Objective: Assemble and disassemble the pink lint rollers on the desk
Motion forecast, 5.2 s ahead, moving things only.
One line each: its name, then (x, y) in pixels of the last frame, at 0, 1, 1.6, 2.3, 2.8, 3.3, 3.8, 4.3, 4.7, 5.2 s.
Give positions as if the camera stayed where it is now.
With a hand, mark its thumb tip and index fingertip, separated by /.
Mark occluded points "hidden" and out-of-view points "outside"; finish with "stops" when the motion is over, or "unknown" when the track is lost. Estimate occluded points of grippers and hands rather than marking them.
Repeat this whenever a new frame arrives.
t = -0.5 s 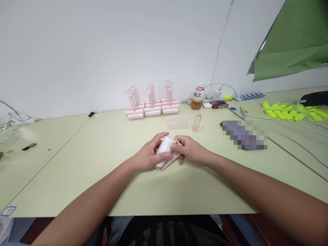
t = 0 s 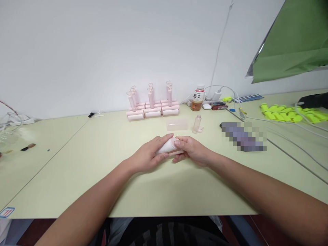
white adhesive roll: (167, 146) (163, 152) (161, 145) (162, 143) (153, 138) (149, 136) (151, 139) (152, 140) (153, 141) (155, 141)
pink roller frame: (171, 153) (166, 158) (166, 152) (165, 149) (159, 141) (156, 138) (158, 141) (159, 142) (161, 143) (162, 144)
translucent pink handle: (196, 124) (196, 124) (196, 124) (196, 124) (198, 120) (175, 139) (174, 146) stops
left hand: (167, 155)/(172, 134) (174, 160)/(169, 151) (172, 152)/(165, 143) (168, 147)/(162, 141) (155, 131)/(156, 140) (155, 132)/(156, 134) (157, 136)/(157, 135) (158, 137)/(158, 134) (160, 139)/(160, 134) (163, 140)/(159, 134)
right hand: (172, 143)/(170, 148) (169, 158)/(176, 152) (169, 148)/(172, 147) (172, 141)/(169, 139) (192, 128)/(189, 123) (178, 145)/(168, 136) (175, 151)/(168, 143) (175, 151)/(167, 145) stops

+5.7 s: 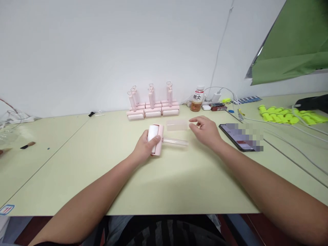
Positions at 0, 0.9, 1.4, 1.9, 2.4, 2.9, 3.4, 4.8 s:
white adhesive roll: (153, 138) (148, 135) (151, 138) (151, 139) (164, 115) (168, 116) (159, 127) hidden
pink roller frame: (159, 140) (154, 136) (159, 139) (159, 140) (172, 116) (176, 117) (166, 128) (152, 126)
translucent pink handle: (175, 142) (169, 135) (173, 138) (173, 140) (188, 120) (191, 120) (182, 130) (149, 107)
pink handle cap with loop: (193, 132) (184, 135) (191, 139) (191, 141) (208, 125) (210, 124) (200, 132) (147, 95)
clear roller cover: (177, 125) (177, 125) (177, 125) (177, 125) (177, 125) (178, 126) (149, 126) (152, 130)
left hand: (161, 135)/(156, 135) (155, 132)/(151, 134) (159, 134)/(155, 135) (159, 135)/(156, 135) (153, 123)/(160, 124) (171, 130)/(169, 123) (150, 131)/(150, 127) (154, 111)/(149, 113)
right hand: (190, 126)/(188, 123) (181, 133)/(180, 134) (188, 127)/(180, 130) (188, 128)/(187, 137) (208, 113)/(205, 117) (211, 111)/(207, 117) (200, 120)/(197, 126) (190, 133)/(180, 128)

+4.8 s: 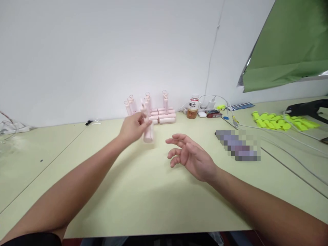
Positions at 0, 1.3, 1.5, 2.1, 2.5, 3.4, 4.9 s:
white adhesive roll: hidden hidden hidden hidden (170, 144) (153, 140) (168, 152)
pink roller frame: (149, 134) (138, 109) stops
translucent pink handle: (146, 116) hidden hidden (137, 96) stops
pink handle cap with loop: (143, 105) hidden hidden (136, 88) stops
pink roller frame with handle: (167, 115) (167, 115) (167, 115) (169, 119) (169, 137) (147, 139) (163, 157)
clear roller cover: hidden hidden hidden (170, 124) (175, 144) (178, 142) (180, 134)
left hand: (150, 120)/(145, 122) (138, 94)/(133, 91) (150, 87)/(148, 84) (164, 100)/(167, 101) (141, 120)/(138, 121) (149, 136)/(149, 139) (167, 154)/(166, 145)
right hand: (186, 143)/(176, 138) (170, 153)/(168, 157) (168, 155)/(167, 158) (172, 146)/(173, 143) (173, 142)/(174, 137) (183, 145)/(176, 135) (163, 162)/(163, 154)

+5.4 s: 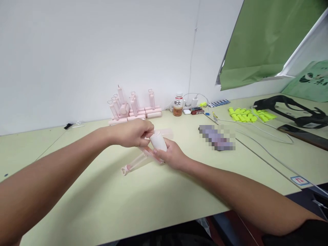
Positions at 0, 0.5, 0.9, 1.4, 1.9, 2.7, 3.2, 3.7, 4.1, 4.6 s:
white adhesive roll: (159, 143) (169, 134) (162, 140) (163, 144) (164, 145) (165, 144) (166, 140) (161, 137) (157, 133) (157, 132)
pink roller frame with handle: (151, 153) (144, 155) (132, 156) stops
round pink end cap: (154, 137) (169, 124) (158, 135) (155, 141) (155, 143) (153, 141) (155, 144) (157, 148) stops
left hand: (145, 145)/(144, 139) (143, 139)/(148, 138) (140, 144)/(143, 143) (158, 144)/(159, 142) (155, 148)/(157, 144) (152, 143)/(158, 138) (155, 151)/(156, 154) (155, 134)/(152, 138) (151, 129)/(149, 133) (150, 130)/(149, 134)
right hand: (151, 152)/(154, 150) (161, 137)/(162, 137) (159, 148)/(159, 142) (164, 153)/(161, 147) (166, 154)/(162, 148) (168, 153)/(165, 147) (168, 148)/(165, 142) (162, 144)/(160, 136) (166, 137)/(161, 131) (166, 136)/(162, 130)

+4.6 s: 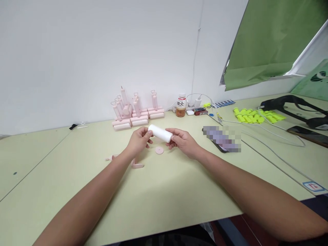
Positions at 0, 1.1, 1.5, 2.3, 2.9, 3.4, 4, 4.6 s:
white adhesive roll: (160, 133) (157, 129) (177, 126) (180, 129) stops
pink roller frame with handle: (134, 160) (134, 160) (134, 160) (134, 160) (135, 153) stops
round pink end cap: (159, 150) (159, 150) (159, 150) (159, 150) (159, 150) hidden hidden (157, 142)
round pink end cap: (171, 138) (170, 149) (170, 149) (170, 147) (169, 145) hidden hidden (165, 140)
left hand: (153, 131)/(152, 134) (150, 128)/(149, 132) (168, 142)/(168, 144) (182, 160)/(175, 146) (130, 159)/(133, 158) (135, 156)/(139, 153) stops
right hand: (169, 137)/(164, 131) (169, 143)/(169, 136) (178, 125)/(181, 120) (178, 131)/(180, 125) (167, 147)/(165, 140) (155, 155)/(158, 138) (153, 150)/(157, 135) (151, 160)/(157, 144)

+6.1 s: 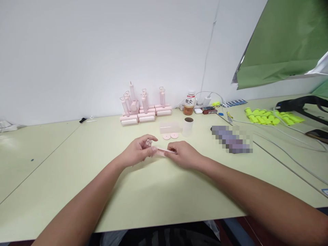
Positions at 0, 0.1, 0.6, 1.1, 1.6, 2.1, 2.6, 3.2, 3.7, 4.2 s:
pink roller frame with handle: (163, 152) (162, 152) (159, 146) (158, 134) (170, 139) stops
round pink end cap: (167, 137) (167, 137) (166, 137) (165, 143) stops
round pink end cap: (174, 135) (174, 135) (173, 139) (172, 142) (173, 143) hidden hidden hidden hidden hidden
left hand: (157, 148)/(156, 144) (160, 156)/(159, 148) (145, 151)/(143, 152) (152, 141)/(148, 143) (159, 145)/(156, 144) (165, 147)/(158, 144) stops
right hand: (165, 153)/(173, 157) (166, 153)/(172, 157) (169, 140)/(164, 138) (160, 174)/(160, 149) (159, 178)/(159, 151) (169, 153)/(170, 153) (172, 144)/(172, 146) (174, 147)/(174, 147) (175, 142)/(174, 143) (165, 147)/(165, 143)

